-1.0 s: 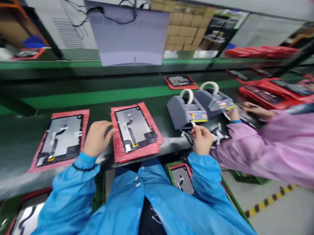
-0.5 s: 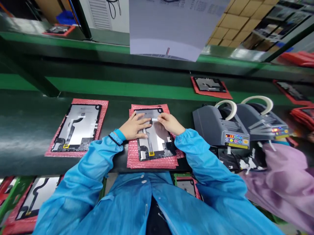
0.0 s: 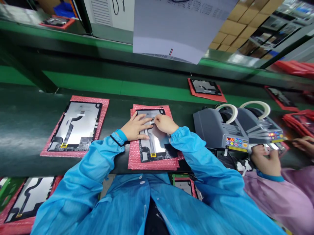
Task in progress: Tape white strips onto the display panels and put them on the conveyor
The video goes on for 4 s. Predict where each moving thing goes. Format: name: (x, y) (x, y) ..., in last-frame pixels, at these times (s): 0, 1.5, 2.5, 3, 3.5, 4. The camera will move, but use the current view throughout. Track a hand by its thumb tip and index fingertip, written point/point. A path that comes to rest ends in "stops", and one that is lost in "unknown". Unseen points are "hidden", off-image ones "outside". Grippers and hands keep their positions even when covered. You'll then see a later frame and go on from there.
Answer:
white tape strip: hidden (229, 151) (175, 137) (171, 132) (167, 132) (166, 133)
white tape strip: hidden (248, 155) (187, 123) (181, 120) (175, 121) (174, 122)
left hand: (149, 140)/(154, 127) (179, 156)/(177, 144) (177, 136)/(170, 138) (168, 130)/(165, 133) (165, 130)/(161, 133) (165, 132)/(161, 132)
right hand: (155, 120)/(154, 123) (244, 157)/(243, 159) (181, 139)/(189, 129) (174, 132)/(182, 124) (170, 132)/(176, 124) (168, 133)/(176, 125)

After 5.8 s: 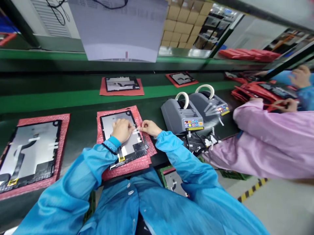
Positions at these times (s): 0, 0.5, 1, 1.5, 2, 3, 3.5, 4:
display panel on red bubble wrap: (123, 138) (123, 138) (124, 137) (115, 142) (36, 153) (49, 161) (33, 158) hidden
display panel on red bubble wrap: (122, 84) (122, 84) (122, 84) (122, 84) (122, 84) (78, 93) (30, 79) outside
left hand: (133, 128)/(131, 129) (105, 130)/(100, 132) (101, 139)/(99, 139) (91, 142)/(93, 142) outside (1, 163)/(7, 167) outside (3, 145)/(7, 147)
right hand: (135, 129)/(144, 128) (138, 124)/(141, 126) (137, 122)/(138, 125) (121, 125)/(125, 124) (56, 135)/(58, 129) (93, 87)/(99, 86) (59, 73)/(64, 69) (47, 154)/(51, 154)

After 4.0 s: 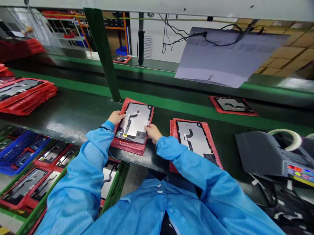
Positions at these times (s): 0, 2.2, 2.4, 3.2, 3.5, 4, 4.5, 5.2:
display panel on red bubble wrap: (233, 105) hidden (209, 95) (201, 129) (198, 146) stops
white tape strip: hidden hidden hidden (299, 182) (299, 182) (206, 135) (194, 134) (198, 134)

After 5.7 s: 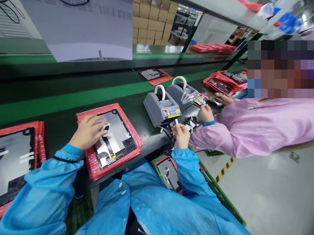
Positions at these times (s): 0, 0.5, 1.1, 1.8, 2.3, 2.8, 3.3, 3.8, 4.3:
white tape strip: (177, 122) (172, 121) (128, 129) (125, 128) (126, 129) stops
white tape strip: hidden (182, 117) (136, 115) (128, 116) (127, 117) (124, 120) (122, 124) (124, 127) (124, 127)
left hand: (107, 130)/(108, 124) (119, 127)/(118, 125) (130, 128)/(126, 132) (123, 129)/(121, 133) (123, 129)/(121, 134) (118, 122)/(117, 124) (119, 124)/(118, 128) (121, 126)/(120, 130) (118, 128)/(115, 128)
right hand: (176, 122)/(175, 125) (173, 120)/(182, 122) (133, 128)/(140, 120) (126, 127)/(132, 119) (126, 128)/(131, 120) (126, 121)/(129, 123) (125, 122)/(126, 124) (126, 126)/(127, 127) (123, 126)/(132, 128)

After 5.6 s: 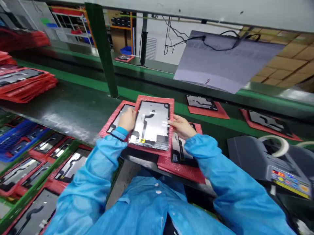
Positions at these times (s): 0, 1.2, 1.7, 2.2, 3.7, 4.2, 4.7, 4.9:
display panel on red bubble wrap: (152, 125) (126, 121) (126, 121) hidden hidden hidden hidden hidden
display panel: (201, 102) (188, 96) (177, 127) (161, 117) (125, 118) stops
red bubble wrap sleeve: (211, 110) (187, 106) (173, 144) (125, 122) stops
display panel: (269, 123) (269, 123) (269, 123) (269, 123) (234, 102) (212, 103) (212, 97) (215, 106)
red bubble wrap sleeve: (267, 127) (267, 127) (267, 127) (267, 127) (229, 106) (204, 104) (203, 99) (199, 111)
white tape strip: (166, 125) (145, 117) hidden hidden hidden hidden hidden hidden
white tape strip: (166, 122) (145, 115) hidden hidden hidden hidden hidden hidden
left hand: (134, 113)/(134, 114) (160, 125)/(158, 124) (171, 127)/(169, 123) (126, 116)/(125, 112) unknown
right hand: (165, 123)/(166, 118) (198, 96)/(201, 96) (198, 149)/(196, 149) (169, 112)/(173, 118) (214, 106)/(217, 106) (215, 105)/(215, 108) (216, 98)/(216, 99) (216, 112)/(218, 112)

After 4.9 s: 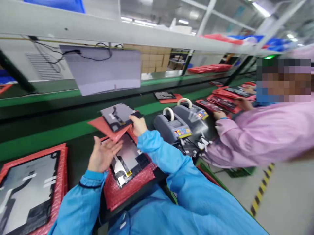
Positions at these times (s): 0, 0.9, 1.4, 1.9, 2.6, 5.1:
display panel: (119, 116) (142, 148) (126, 161) stops
red bubble wrap sleeve: (110, 127) (121, 168) (128, 166) (129, 164) stops
white tape strip: hidden (184, 143) (184, 143) (184, 143) (123, 150) (131, 153)
left hand: (103, 134)/(116, 136) (115, 155)/(114, 154) (105, 161)/(106, 155) (111, 156)/(112, 154) (124, 164)/(126, 155) (151, 174)/(160, 170)
right hand: (129, 116)/(131, 115) (157, 145)/(156, 147) (142, 154)/(145, 161) (188, 145)/(185, 149) (126, 147)/(127, 150) (184, 145)/(195, 143)

